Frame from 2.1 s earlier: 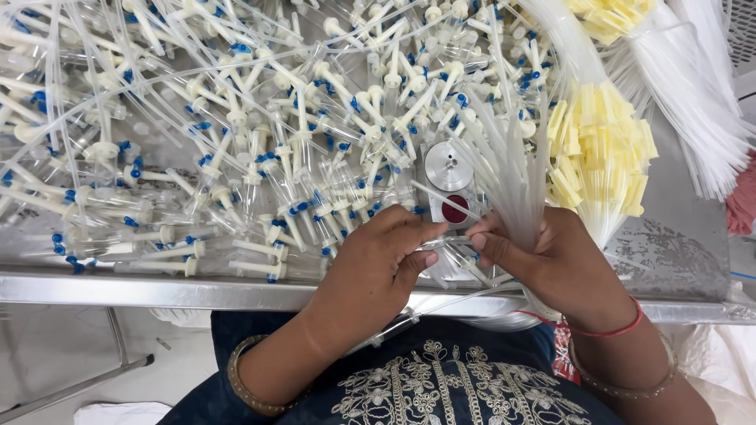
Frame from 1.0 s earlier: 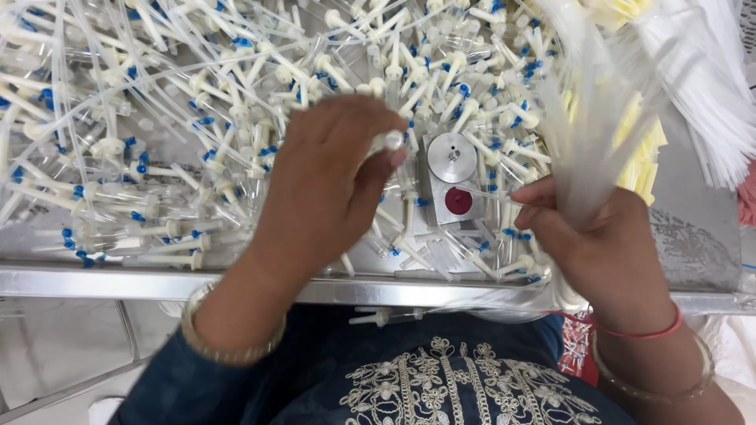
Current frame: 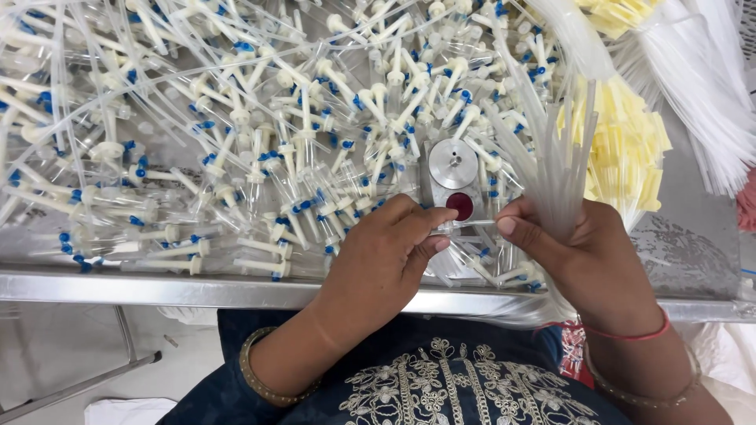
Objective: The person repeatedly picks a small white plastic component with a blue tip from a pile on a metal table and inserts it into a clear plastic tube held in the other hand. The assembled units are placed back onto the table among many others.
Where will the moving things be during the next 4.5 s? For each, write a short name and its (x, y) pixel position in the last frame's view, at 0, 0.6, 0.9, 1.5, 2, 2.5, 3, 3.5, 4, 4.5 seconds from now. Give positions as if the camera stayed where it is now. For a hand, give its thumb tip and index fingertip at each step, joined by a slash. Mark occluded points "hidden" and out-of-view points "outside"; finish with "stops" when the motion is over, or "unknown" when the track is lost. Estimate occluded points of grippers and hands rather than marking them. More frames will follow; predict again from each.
bundle of clear plastic tubes: (558, 207) (543, 217) (545, 216) (583, 201) (485, 205) (548, 213) (539, 220) (565, 208) (566, 202) (472, 214)
white and blue drip chamber: hidden hidden hidden (408, 120) (401, 210) (401, 227) (406, 232) (406, 258) hidden hidden
white and blue drip chamber: hidden hidden hidden hidden hidden hidden hidden hidden (396, 165) (415, 235)
left hand: (448, 243)/(455, 213) (442, 250)/(451, 220) (437, 251)/(442, 224) (401, 134)/(402, 94) (411, 221)/(398, 195) (413, 238)/(408, 218) (416, 242)/(411, 223) (412, 281)/(413, 254) (389, 196)/(406, 176) (436, 252)/(415, 228)
right hand: (508, 226)/(509, 223) (493, 238)/(496, 232) (502, 233)/(499, 229) (527, 217)/(529, 209) (482, 233)/(489, 222) (501, 234)/(493, 236) (491, 240)/(485, 240) (514, 225)/(499, 226) (512, 223)/(507, 213) (479, 237)/(485, 224)

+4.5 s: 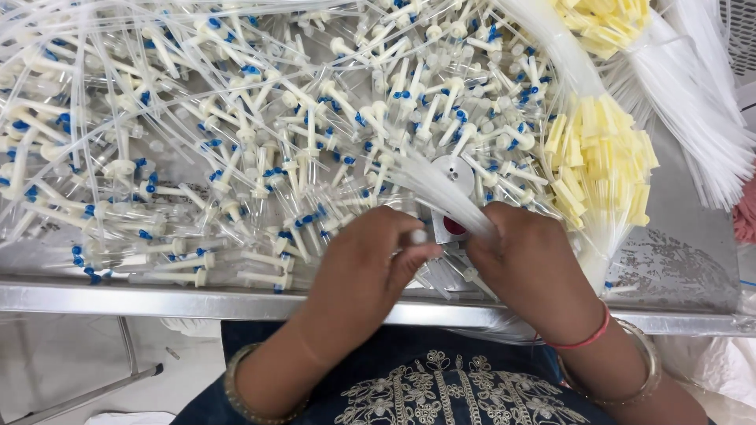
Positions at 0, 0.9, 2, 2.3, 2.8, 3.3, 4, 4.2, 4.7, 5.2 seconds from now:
bundle of clear plastic tubes: (470, 217) (522, 236) (598, 205) (540, 198) (501, 208) (553, 218) (529, 227) (592, 202) (591, 200) (529, 203)
white and blue drip chamber: (415, 237) (435, 252) (391, 321) hidden hidden hidden hidden hidden hidden hidden
white and blue drip chamber: hidden hidden (360, 186) (373, 196) (416, 245) (421, 243) (424, 246) (391, 304) (387, 313) (387, 313)
white and blue drip chamber: hidden hidden hidden hidden hidden hidden hidden hidden (364, 182) (427, 218)
left hand: (435, 254)/(414, 230) (445, 269)/(446, 243) (391, 192)/(369, 139) (377, 192)/(370, 143) (437, 264)/(441, 215) (433, 254)/(440, 222) (430, 259)/(439, 231) (388, 291)/(395, 272) (380, 195)/(364, 154) (424, 242)/(441, 199)
right hand: (478, 239)/(484, 227) (481, 253)/(479, 248) (544, 215)/(533, 201) (511, 218)/(507, 209) (486, 231)/(501, 219) (503, 236)/(498, 230) (487, 245)/(482, 237) (541, 213)/(523, 210) (538, 207)/(534, 189) (500, 213)/(517, 214)

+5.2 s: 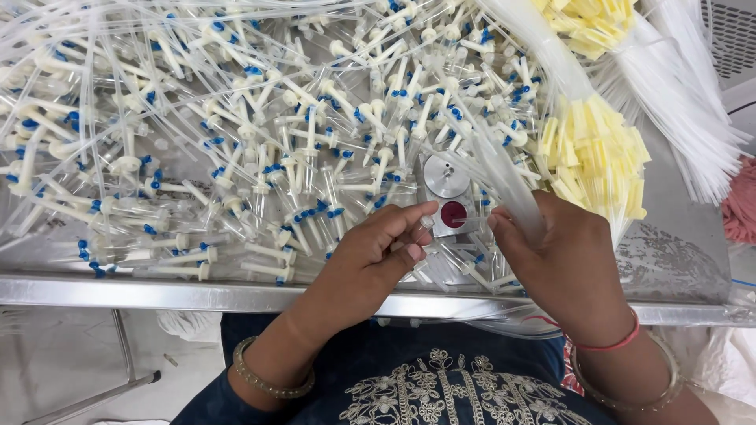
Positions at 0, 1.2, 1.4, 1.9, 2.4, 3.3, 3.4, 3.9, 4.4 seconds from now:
bundle of clear plastic tubes: (523, 210) (537, 227) (536, 227) (532, 231) (517, 228) (559, 192) (564, 201) (596, 191) (507, 190)
white and blue drip chamber: (423, 224) (428, 247) (428, 247) (428, 249) (428, 248) hidden hidden hidden hidden
white and blue drip chamber: hidden hidden hidden hidden hidden (347, 178) (357, 183) (409, 207) (401, 211)
left hand: (420, 248)/(437, 206) (432, 264)/(448, 226) (432, 264)/(447, 226) (431, 266)/(447, 230) (430, 265)/(447, 231) (350, 186)/(342, 145) (352, 187)/(356, 152) (405, 218)/(418, 187) (403, 223)/(416, 190)
right hand: (495, 220)/(512, 221) (493, 237)/(485, 236) (495, 238)/(486, 235) (491, 244)/(485, 240) (484, 245)/(479, 241) (504, 213)/(502, 212) (510, 214)/(501, 213) (535, 212)/(534, 203) (481, 213)/(478, 193)

